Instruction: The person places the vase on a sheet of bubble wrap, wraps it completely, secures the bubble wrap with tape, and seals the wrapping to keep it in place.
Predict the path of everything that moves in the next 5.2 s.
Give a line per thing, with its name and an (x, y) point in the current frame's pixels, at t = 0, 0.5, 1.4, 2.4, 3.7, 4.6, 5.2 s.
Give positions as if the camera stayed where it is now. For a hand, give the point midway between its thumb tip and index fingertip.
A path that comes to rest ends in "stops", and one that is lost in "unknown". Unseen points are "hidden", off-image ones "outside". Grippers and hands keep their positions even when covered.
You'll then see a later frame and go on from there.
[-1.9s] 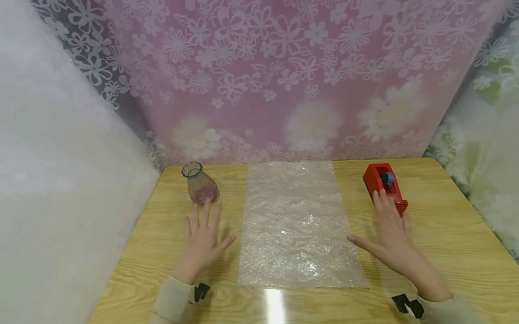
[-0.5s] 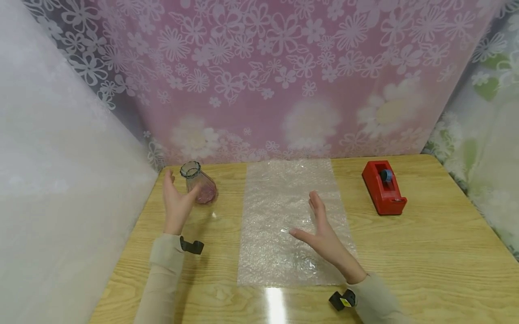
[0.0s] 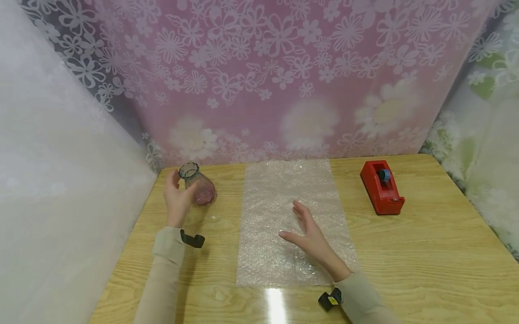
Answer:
blue and purple glass vase: (199, 184) (199, 185) (201, 185) (224, 189) (275, 217) (298, 236) (297, 247)
left hand: (194, 174) (196, 170) (199, 170) (225, 170) (267, 200) (278, 239) (279, 252)
right hand: (293, 216) (290, 216) (289, 218) (288, 219) (288, 221) (316, 232) (314, 243)

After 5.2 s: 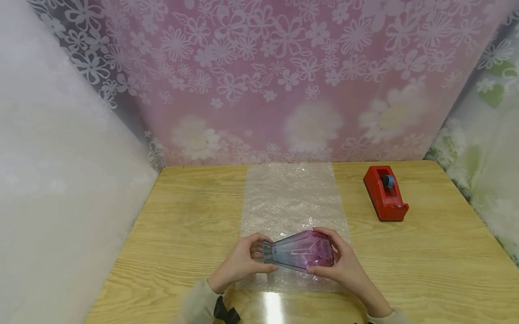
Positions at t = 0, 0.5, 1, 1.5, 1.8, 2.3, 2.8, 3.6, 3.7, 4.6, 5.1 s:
left hand: (281, 255) (280, 257) (282, 255) (284, 250) (302, 259) (320, 277) (319, 267) (318, 260) (318, 260) (315, 253) (314, 252)

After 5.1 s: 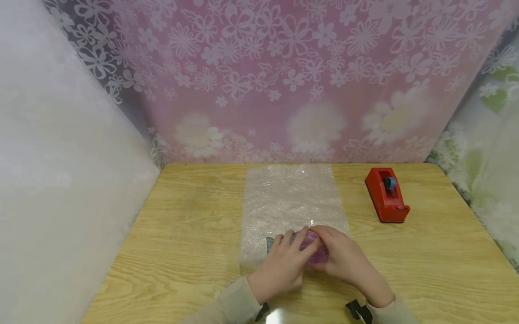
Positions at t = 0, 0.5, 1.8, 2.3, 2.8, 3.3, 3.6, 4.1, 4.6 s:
blue and purple glass vase: (299, 248) (300, 245) (300, 234) (299, 233) (299, 232) (299, 233) (300, 233) (299, 235) (298, 239)
left hand: (316, 250) (317, 246) (322, 273) (320, 254) (323, 238) stops
right hand: (313, 246) (314, 246) (316, 234) (316, 232) (316, 232) (315, 232) (314, 231) (323, 238) (324, 247)

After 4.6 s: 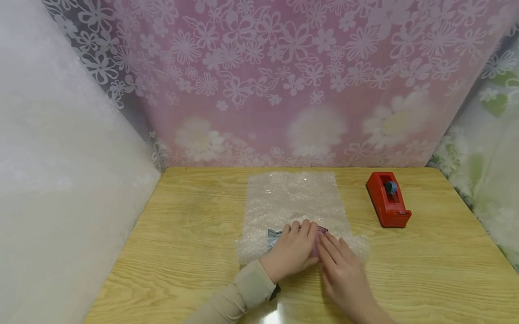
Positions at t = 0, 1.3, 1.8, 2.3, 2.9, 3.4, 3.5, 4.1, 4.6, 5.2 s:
blue and purple glass vase: (298, 243) (300, 244) (300, 244) (299, 241) (299, 238) (299, 236) (299, 236) (299, 234) stops
left hand: (322, 242) (322, 240) (321, 240) (324, 234) (319, 234) (315, 244) (314, 241) (313, 232) (312, 225) (311, 230)
right hand: (325, 252) (322, 247) (322, 245) (319, 244) (320, 232) (317, 235) (317, 235) (316, 231) stops

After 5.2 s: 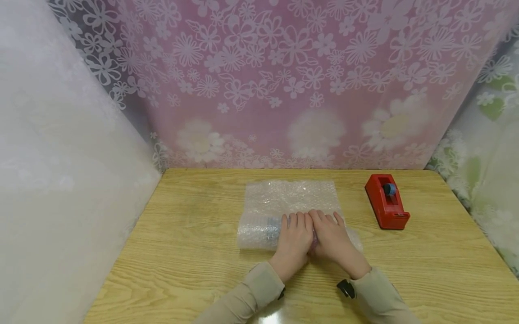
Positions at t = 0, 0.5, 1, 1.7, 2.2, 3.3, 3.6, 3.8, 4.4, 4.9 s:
blue and purple glass vase: (298, 232) (297, 235) (296, 238) (297, 240) (297, 241) (297, 242) stops
clear bubble wrap sheet: (296, 220) (296, 223) (296, 227) (296, 230) (296, 230) (297, 231) (298, 232) (297, 232) (296, 234) (295, 236)
left hand: (311, 231) (309, 234) (311, 240) (312, 245) stops
right hand: (313, 232) (311, 235) (313, 244) (313, 246) (315, 246) (312, 243) (313, 244) stops

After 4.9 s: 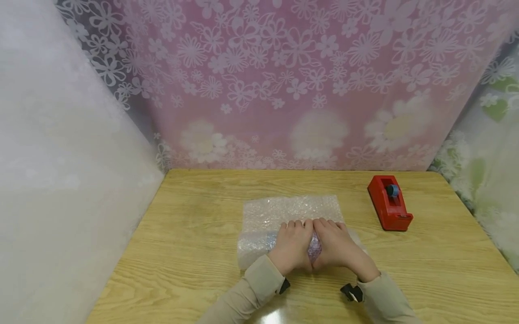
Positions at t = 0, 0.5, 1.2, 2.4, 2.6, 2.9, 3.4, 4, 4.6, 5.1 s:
clear bubble wrap sheet: (298, 237) (298, 236) (298, 235) (298, 242) (297, 242) (297, 244) (298, 247) stops
left hand: (316, 248) (316, 249) (317, 248) (315, 252) (315, 254) stops

